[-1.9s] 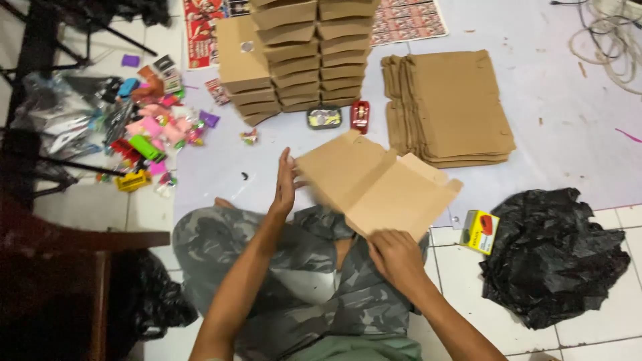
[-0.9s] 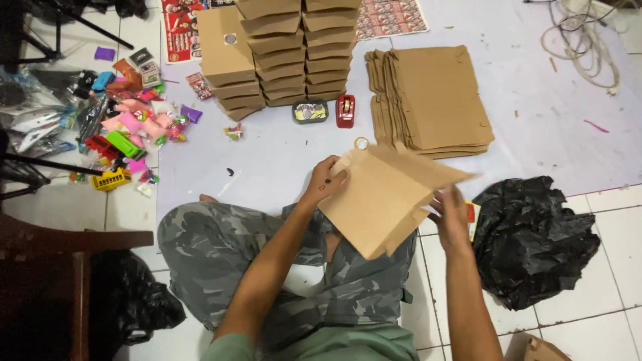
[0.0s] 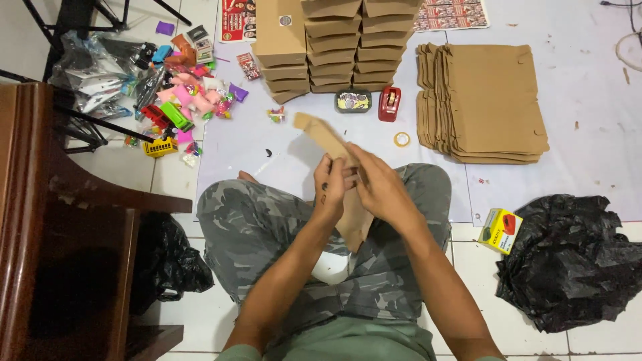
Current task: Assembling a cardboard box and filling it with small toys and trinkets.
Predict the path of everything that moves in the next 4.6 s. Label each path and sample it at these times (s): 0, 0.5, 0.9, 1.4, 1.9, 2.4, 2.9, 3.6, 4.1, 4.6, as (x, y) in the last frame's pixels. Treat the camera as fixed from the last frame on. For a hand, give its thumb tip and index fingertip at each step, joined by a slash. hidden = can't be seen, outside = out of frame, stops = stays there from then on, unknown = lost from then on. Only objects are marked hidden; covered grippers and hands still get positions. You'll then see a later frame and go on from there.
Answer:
brown folding cardboard box: (341, 165) (328, 150) (326, 154) (320, 176) (326, 175) (373, 173) (354, 181) (362, 180) (369, 174) (368, 175)
left hand: (344, 158)/(348, 158) (352, 150)/(348, 150) (357, 154)/(356, 143) (351, 167)/(355, 160) (359, 173)/(365, 171) (419, 185)/(415, 179) (413, 178)/(410, 176) (416, 185)/(412, 191) (407, 195)/(406, 194) (407, 197)/(402, 189)
right hand: (359, 183)/(346, 144) (379, 163)/(375, 157) (383, 156)/(380, 157) (384, 159)/(385, 161) (393, 165)/(390, 165) (440, 179)/(436, 177) (430, 171)/(432, 167) (420, 189)/(421, 192) (416, 191)/(414, 198) (408, 188)/(420, 192)

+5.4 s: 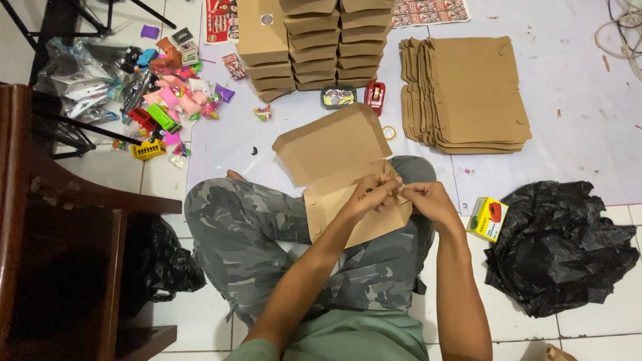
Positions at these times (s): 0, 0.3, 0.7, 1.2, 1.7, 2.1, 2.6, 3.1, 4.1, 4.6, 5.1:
brown folding cardboard box: (343, 172) (336, 160) (337, 136) (332, 119) (314, 143) (309, 145) (308, 159) (358, 148) (365, 164) (374, 131) (347, 141)
left hand: (398, 184)/(398, 190) (403, 191)/(388, 178) (371, 168)/(368, 180) (364, 158)/(371, 161) (363, 153)/(366, 165) (364, 151)/(367, 164) (371, 156)/(375, 161) (416, 181)/(416, 175) (403, 189)/(403, 177) (321, 156)/(297, 140) (295, 137)/(303, 154)
right hand: (402, 190)/(399, 191) (398, 177)/(400, 184) (385, 145)/(388, 154) (379, 145)/(382, 147) (374, 154)/(377, 154) (373, 153)/(376, 155) (376, 160)/(377, 160) (425, 180)/(424, 179) (428, 191)/(429, 192) (419, 186)/(421, 181) (393, 173)/(398, 163)

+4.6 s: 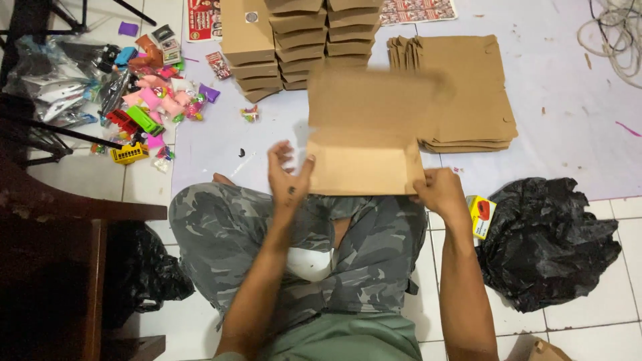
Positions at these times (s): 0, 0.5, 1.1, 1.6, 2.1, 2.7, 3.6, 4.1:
brown folding cardboard box: (366, 132) (339, 143) (336, 143) (339, 144) (345, 141) (348, 148) (379, 173) (376, 184)
left hand: (312, 158)/(288, 142) (286, 140)/(294, 157) (278, 140)/(284, 152) (281, 142)/(285, 153) (286, 150)/(289, 144) (293, 142)/(295, 133) (348, 172)/(359, 152) (348, 174)/(350, 141)
right hand: (412, 187)/(413, 182) (386, 176)/(390, 165) (381, 155)/(381, 147) (373, 156)/(371, 136) (387, 154)/(387, 145) (390, 159)/(389, 137) (354, 169)/(359, 176) (378, 159)/(381, 175)

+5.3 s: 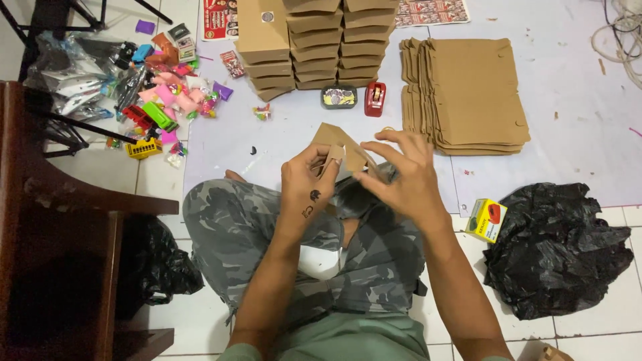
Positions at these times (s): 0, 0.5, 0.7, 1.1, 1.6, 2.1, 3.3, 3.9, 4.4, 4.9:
brown folding cardboard box: (346, 158) (357, 161) (358, 162) (386, 149) (404, 174) (407, 176) (407, 189) (399, 178) (395, 179) (387, 182)
left hand: (338, 157)/(341, 156) (329, 158)/(334, 155) (331, 160)/(336, 155) (337, 166)/(345, 158) (351, 162)/(349, 159) (360, 165)/(354, 167) (364, 173)/(364, 174) (365, 178)/(366, 170) (369, 181)/(369, 177) (352, 179)/(358, 167)
right hand: (360, 172)/(362, 146) (353, 197)/(347, 216) (354, 190)/(348, 174) (381, 150)/(385, 136) (368, 153)/(372, 156) (368, 152)/(371, 153) (399, 184)/(397, 177) (403, 185)/(398, 176) (374, 163)/(368, 151) (372, 165)/(361, 153)

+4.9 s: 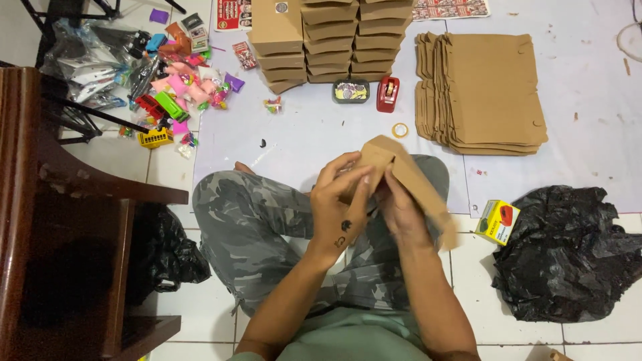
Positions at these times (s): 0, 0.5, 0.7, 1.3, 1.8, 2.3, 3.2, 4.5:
brown folding cardboard box: (401, 180) (423, 143) (414, 151) (413, 156) (433, 142) (463, 141) (473, 164) (486, 177)
left hand: (366, 176)/(372, 164) (368, 194)/(370, 149) (366, 193)/(374, 173) (379, 182)/(377, 175) (402, 198)/(395, 198) (399, 184)/(399, 184) (405, 197)/(404, 190) (414, 204)/(416, 196)
right hand: (387, 163)/(375, 149) (364, 166)/(382, 184) (365, 193)/(374, 195) (399, 226)/(400, 220) (406, 203)/(409, 201) (410, 190)/(407, 190) (407, 210)/(404, 208) (420, 208)/(414, 207)

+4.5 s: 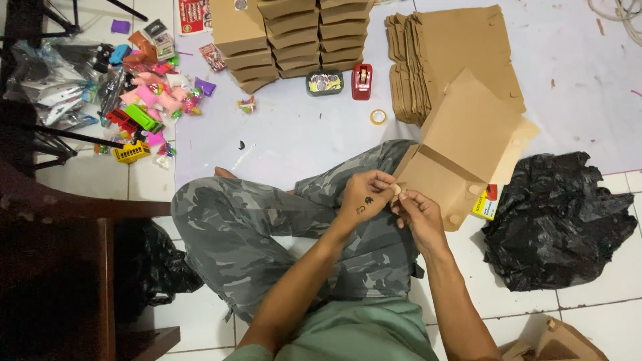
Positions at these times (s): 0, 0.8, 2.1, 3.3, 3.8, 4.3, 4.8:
brown folding cardboard box: (461, 155) (445, 154) (413, 168) (301, 138) (314, 171) (324, 178) (303, 171)
left hand: (392, 190)/(394, 183) (395, 192)/(393, 183) (373, 163)/(365, 159) (307, 153)/(310, 169) (307, 146)/(324, 151) (311, 153)/(315, 151) (312, 154)/(315, 157)
right hand: (401, 194)/(395, 193) (395, 194)/(391, 193) (388, 233)/(390, 234) (333, 142)/(320, 130) (335, 133)/(334, 141) (333, 146)/(336, 152) (324, 146)/(321, 146)

